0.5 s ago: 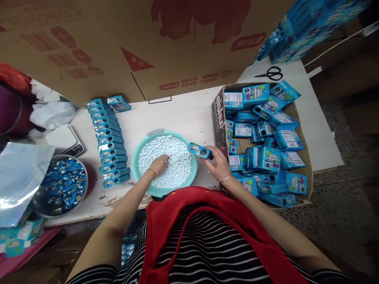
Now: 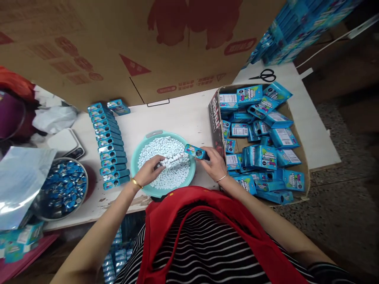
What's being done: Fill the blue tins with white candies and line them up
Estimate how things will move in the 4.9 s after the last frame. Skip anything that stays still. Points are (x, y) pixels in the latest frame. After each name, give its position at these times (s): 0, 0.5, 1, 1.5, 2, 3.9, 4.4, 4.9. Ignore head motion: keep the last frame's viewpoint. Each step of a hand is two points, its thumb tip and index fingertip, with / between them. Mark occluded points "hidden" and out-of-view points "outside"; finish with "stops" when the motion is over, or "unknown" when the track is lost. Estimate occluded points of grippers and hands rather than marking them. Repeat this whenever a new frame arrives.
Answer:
metal scoop: (172, 161) (174, 163) (153, 154) (178, 160) (174, 161) (117, 106) (153, 157) (170, 165)
blue candy tin: (196, 152) (177, 161) (194, 153) (200, 151) (184, 156) (120, 111) (124, 113) (124, 113)
blue candy tin: hidden hidden hidden hidden hidden hidden (236, 136) (192, 182)
left hand: (165, 167)/(167, 161) (160, 167)/(165, 165) (145, 157)/(149, 157) (171, 164)/(175, 160) (164, 166)/(167, 162) (120, 114)/(115, 108) (148, 162)/(151, 162) (170, 167)/(174, 163)
right hand: (198, 159)/(198, 150) (184, 165)/(179, 157) (196, 159)/(195, 150) (201, 158)/(202, 149) (192, 162)/(187, 153) unknown

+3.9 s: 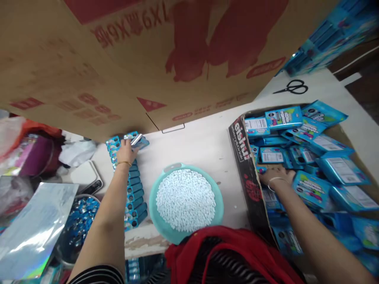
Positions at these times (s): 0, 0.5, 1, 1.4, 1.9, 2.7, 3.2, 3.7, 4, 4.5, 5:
metal scoop: (137, 140) (176, 193) (195, 201) (196, 212) (207, 227) (196, 200) (199, 218) (213, 230) (176, 204) (204, 197) (207, 222)
blue candy tin: hidden (282, 175) (246, 270) (241, 223) (221, 229) (235, 212) (227, 217) (215, 224) (228, 212) (240, 210) (220, 221)
left hand: (139, 147)/(134, 141) (171, 200)/(174, 199) (195, 203)/(199, 198) (189, 220)/(189, 211) (194, 235)/(195, 226) (193, 209)/(196, 204) (191, 228)/(192, 218) (198, 239)/(200, 237) (170, 207)/(173, 206) (197, 205)/(198, 199) (195, 231)/(196, 223)

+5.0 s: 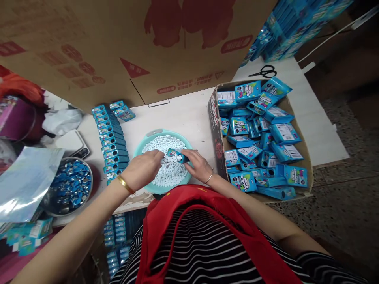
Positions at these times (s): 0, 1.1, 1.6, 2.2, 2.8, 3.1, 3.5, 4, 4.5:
metal scoop: (170, 159) (174, 160) (169, 161) (177, 157) (136, 124) (141, 127) (147, 131) (164, 171) (174, 160)
blue candy tin: (178, 155) (197, 149) (178, 158) (173, 162) (139, 129) (133, 124) (125, 117) stops
blue candy tin: (239, 125) (239, 125) (239, 125) (239, 125) (239, 125) (239, 125) (235, 141) (216, 173) (201, 172)
left hand: (159, 164)/(161, 161) (169, 163)/(170, 159) (158, 167)/(160, 165) (171, 165)/(172, 154) (133, 129)/(131, 127) unknown
right hand: (186, 162)/(179, 153) (200, 156)/(198, 146) (185, 165)/(178, 155) (180, 168)/(176, 157) unknown

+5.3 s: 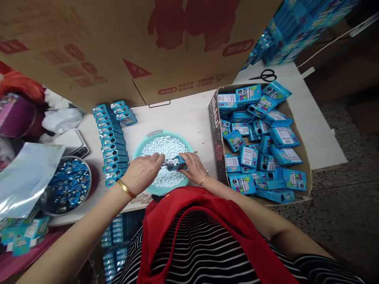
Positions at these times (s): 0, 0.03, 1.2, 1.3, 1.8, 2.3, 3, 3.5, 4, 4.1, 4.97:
metal scoop: (169, 163) (171, 163) (171, 160) (167, 160) (176, 159) (159, 163) (167, 159) (177, 158) (159, 169) (167, 167) (171, 161)
blue candy tin: (177, 163) (176, 163) (195, 153) (189, 154) (178, 159) (193, 150) (187, 154) (178, 158) (188, 152) (190, 150) (176, 159)
left hand: (159, 166)/(162, 162) (159, 165)/(163, 161) (162, 165)/(164, 161) (158, 165)/(161, 161) (163, 162)/(168, 163) (154, 166)/(157, 165) (159, 165)/(160, 161) (164, 163)/(167, 163) (155, 171)/(157, 171) (165, 171)/(167, 169) (159, 166)/(160, 165)
right hand: (179, 169)/(178, 154) (180, 168)/(178, 155) (197, 159)/(196, 150) (194, 160)/(190, 152) (185, 163)/(177, 156) (197, 156)/(194, 148) (194, 159)/(190, 151) (186, 163)/(178, 156) (194, 158)/(191, 149) (194, 156)/(192, 148) (186, 164)/(178, 156)

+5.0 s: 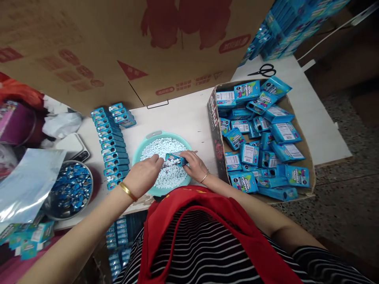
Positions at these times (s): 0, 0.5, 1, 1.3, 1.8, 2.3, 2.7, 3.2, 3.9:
metal scoop: (171, 163) (173, 152) (141, 123) (123, 123) (151, 146) (165, 159) (175, 161) (171, 164) (153, 174)
blue candy tin: (176, 159) (176, 158) (148, 125) (125, 129) (126, 125) stops
blue candy tin: (234, 139) (234, 139) (233, 136) (227, 136) (206, 142) (200, 184) (202, 161) (181, 160) (184, 156)
left hand: (159, 167)/(160, 167) (165, 160)/(166, 152) (139, 131)/(137, 125) (123, 129)/(121, 127) (144, 152)/(145, 149) (163, 163)/(167, 159) (169, 167)/(171, 162) (161, 170)/(165, 164) (147, 177)/(151, 176)
right hand: (186, 165)/(178, 157) (184, 163)/(177, 152) (226, 139)/(241, 128) (221, 141)/(232, 128) (214, 135)/(206, 133) (205, 192)/(196, 180) (203, 169)/(200, 161) (189, 164)/(182, 156) (191, 162)/(187, 153)

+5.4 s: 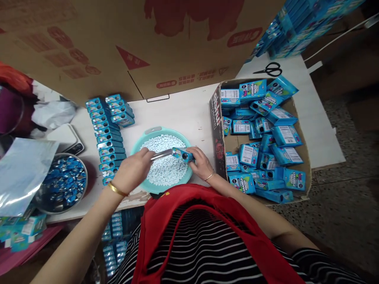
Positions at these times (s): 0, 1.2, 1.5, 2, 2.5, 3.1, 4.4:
metal scoop: (162, 155) (172, 159) (176, 159) (170, 157) (169, 161) (171, 160) (118, 120)
blue candy tin: (183, 155) (180, 156) (180, 157) (188, 153) (192, 152) (175, 160) (122, 124)
left hand: (150, 163)/(154, 161) (160, 165)/(164, 161) (160, 164)/(165, 164) (166, 161)/(169, 159) (161, 166)/(164, 161) (158, 166)/(163, 168) (119, 126)/(113, 120)
right hand: (191, 160)/(185, 151) (189, 161)/(181, 152) (188, 162)/(181, 153) (195, 160)/(191, 151) (198, 159)/(194, 149) (183, 164)/(177, 155) unknown

